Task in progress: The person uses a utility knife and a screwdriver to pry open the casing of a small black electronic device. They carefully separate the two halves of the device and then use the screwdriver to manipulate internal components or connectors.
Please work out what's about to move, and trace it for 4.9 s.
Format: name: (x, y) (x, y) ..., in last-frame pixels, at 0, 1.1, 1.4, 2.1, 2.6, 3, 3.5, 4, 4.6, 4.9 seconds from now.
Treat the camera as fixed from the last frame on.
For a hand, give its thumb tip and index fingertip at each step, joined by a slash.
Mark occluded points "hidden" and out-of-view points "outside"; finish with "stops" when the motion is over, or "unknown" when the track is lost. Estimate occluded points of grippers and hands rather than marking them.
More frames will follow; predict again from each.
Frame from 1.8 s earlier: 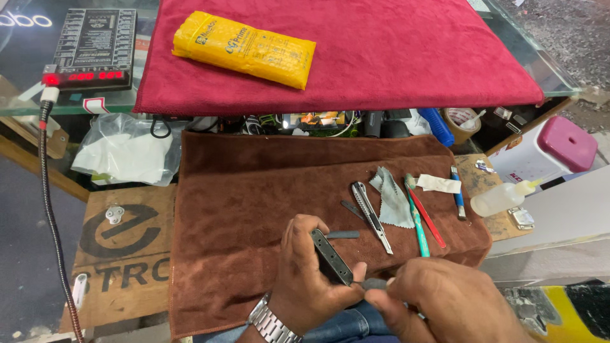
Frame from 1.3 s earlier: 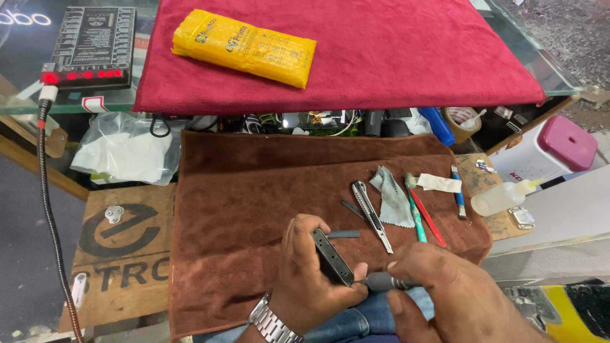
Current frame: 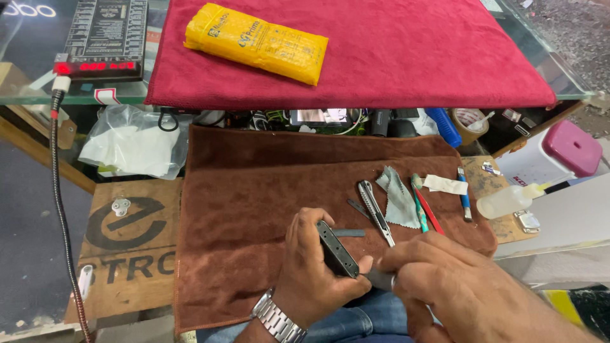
black power bank: (337, 250) (334, 248) (334, 248) (329, 247) (325, 247) (324, 248) (331, 247) (332, 251) (336, 253) (338, 245)
gray precision screwdriver: (384, 280) (396, 273) (411, 257) (377, 195) (358, 190) (370, 181) (364, 192) (342, 202) (352, 205) (355, 204)
left hand: (368, 269)/(329, 219) (365, 266)/(327, 219) (363, 263)/(326, 220) (359, 261)/(322, 217) (359, 261)/(319, 216) (355, 263)/(317, 216) (366, 262)/(325, 215) (366, 257)/(323, 209) (375, 269)/(329, 217) (356, 256)/(331, 213)
right hand: (394, 305)/(413, 290) (396, 293)/(388, 262) (408, 275)/(406, 239) (370, 200)/(380, 184) (347, 202)/(347, 193) (358, 191)/(353, 186) (354, 215)/(390, 145) (326, 227)/(347, 174) (321, 223)/(358, 184) (328, 215)/(355, 191)

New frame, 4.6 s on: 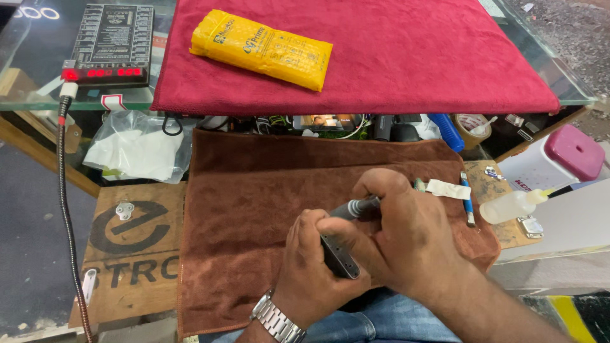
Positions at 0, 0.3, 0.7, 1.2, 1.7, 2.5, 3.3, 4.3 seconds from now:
black power bank: (339, 256) (341, 248) (350, 255) (351, 256) (343, 249) (363, 269) (364, 270) (358, 269)
left hand: (378, 273)/(333, 220) (360, 260)/(335, 217) (365, 264)/(336, 224) (368, 267)/(354, 227) (361, 253)/(336, 212) (373, 281)/(362, 234) (375, 280)/(362, 234) (368, 282)/(356, 236)
right hand: (325, 227)/(362, 189) (332, 219)/(359, 196) (335, 224)/(358, 194) (343, 228)/(370, 209) (355, 254)/(372, 235) (389, 252)/(409, 229) (399, 265)/(410, 225) (401, 262)/(416, 226)

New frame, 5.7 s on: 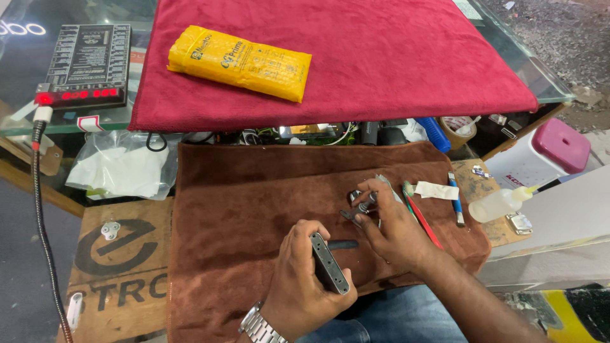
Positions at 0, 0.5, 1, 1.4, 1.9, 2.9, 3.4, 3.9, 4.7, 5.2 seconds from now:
black power bank: (329, 264) (328, 265) (326, 262) (329, 276) (315, 293) (291, 269) (284, 269) (286, 265) (307, 261) (308, 258)
gray precision screwdriver: (365, 205) (368, 198) (408, 192) (417, 203) stops
left hand: (347, 275)/(324, 232) (347, 276)/(324, 232) (346, 276)/(323, 231) (350, 282)/(326, 240) (305, 297)/(310, 259) (273, 234)/(276, 225) (270, 233)/(279, 226) (322, 261)/(260, 219) (335, 265)/(291, 213) (336, 264)/(288, 209)
right hand: (360, 216)/(362, 188) (357, 208)/(354, 203) (407, 197)/(414, 199) (392, 224)/(399, 203) (331, 342)/(330, 249) (327, 311)/(316, 284) (326, 306)/(318, 275) (385, 241)/(388, 234) (429, 207)/(432, 200) (394, 224)/(399, 215)

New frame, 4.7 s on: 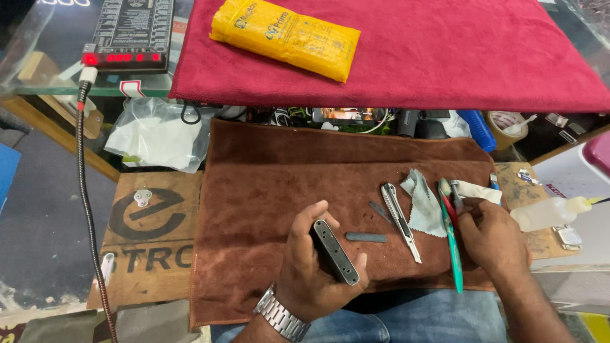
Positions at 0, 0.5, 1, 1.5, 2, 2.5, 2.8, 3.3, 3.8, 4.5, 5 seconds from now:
black power bank: (335, 252) (336, 249) (348, 264) (356, 265) (356, 262) (357, 267) (354, 267) (353, 265) (353, 262) (350, 266) (347, 266)
silver utility knife: (400, 219) (400, 219) (405, 206) (450, 307) (416, 329) (466, 316) (457, 288) (460, 308) (427, 327) (455, 287) (436, 274)
left hand: (362, 260)/(323, 201) (364, 259)/(320, 197) (369, 272)/(343, 222) (386, 277)/(349, 225) (379, 263)/(348, 221) (384, 269)/(350, 226) (397, 286)/(348, 226) (384, 272)/(347, 223) (373, 260)/(346, 220) (388, 278)/(346, 225) (382, 278)/(345, 226)
right hand: (465, 211)/(469, 204) (426, 225)/(432, 216) (401, 234)/(414, 226) (403, 296)/(415, 279) (377, 302)/(391, 297) (408, 293)/(416, 288) (413, 276)/(411, 269) (407, 291)/(414, 284) (382, 303)/(398, 295) (406, 278)/(413, 270) (405, 268)/(403, 265)

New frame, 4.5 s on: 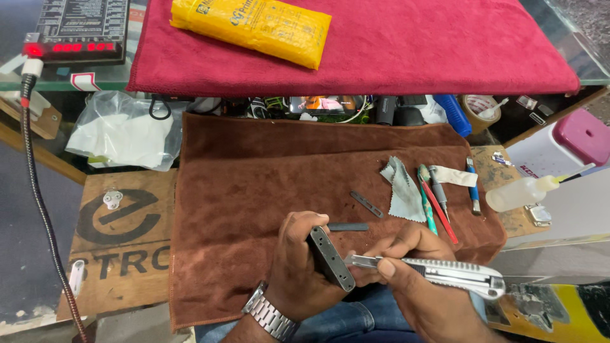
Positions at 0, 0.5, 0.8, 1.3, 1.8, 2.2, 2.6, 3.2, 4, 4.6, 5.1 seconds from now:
black power bank: (331, 258) (328, 258) (328, 254) (331, 253) (336, 257) (330, 262) (345, 291) (360, 265) (348, 278) (358, 279) (358, 276)
silver utility knife: (434, 272) (414, 259) (405, 256) (442, 291) (407, 322) (434, 266) (399, 315) (445, 254) (426, 252) (440, 321) (437, 318)
left hand: (370, 267)/(324, 216) (364, 267)/(323, 218) (367, 270)/(321, 214) (359, 255)/(325, 211) (357, 253)/(325, 218) (353, 260)/(322, 217) (368, 280)/(342, 264) (381, 291)/(361, 251) (363, 299)/(358, 253) (357, 286)/(355, 250) (354, 288)/(356, 244)
right hand: (387, 265)/(393, 257) (386, 255)/(384, 252) (381, 248)/(378, 253) (389, 279)/(395, 268) (373, 302)/(389, 305) (387, 267)/(394, 259) (378, 308)/(394, 310) (407, 255)/(407, 249) (390, 256)/(389, 252) (386, 299)/(402, 293) (379, 294)/(396, 292)

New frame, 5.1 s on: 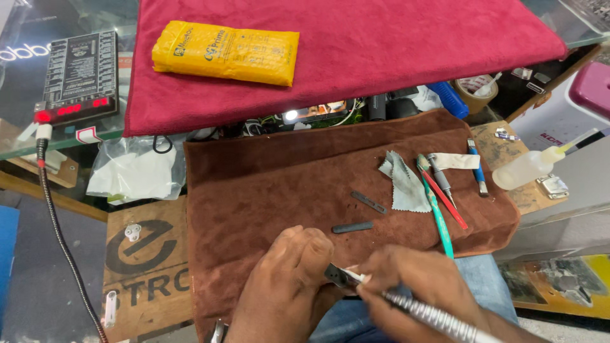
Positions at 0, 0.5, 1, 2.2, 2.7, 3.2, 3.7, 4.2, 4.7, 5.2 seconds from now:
black power bank: (338, 276) (336, 277) (336, 272) (336, 272) (328, 272) (332, 270) (281, 240) (295, 268) (304, 269) (289, 260)
silver utility knife: (419, 310) (415, 247) (418, 249) (424, 309) (406, 236) (402, 234) (444, 249) (344, 283) (351, 281) (337, 291)
left hand: (340, 289)/(330, 247) (339, 287)/(339, 250) (355, 282)/(343, 236) (345, 278)/(329, 227) (352, 280)/(325, 230) (345, 283)/(337, 245) (236, 209)/(229, 206) (253, 219)/(291, 226) (270, 223)/(299, 227) (264, 217)/(292, 231)
right hand: (363, 292)/(377, 288) (373, 253)/(376, 249) (371, 255)/(377, 249) (362, 287)/(377, 284) (368, 249)/(370, 241) (368, 247)/(368, 240) (416, 229)/(396, 227) (338, 315)/(334, 294) (325, 304)/(330, 281) (313, 302)/(317, 286)

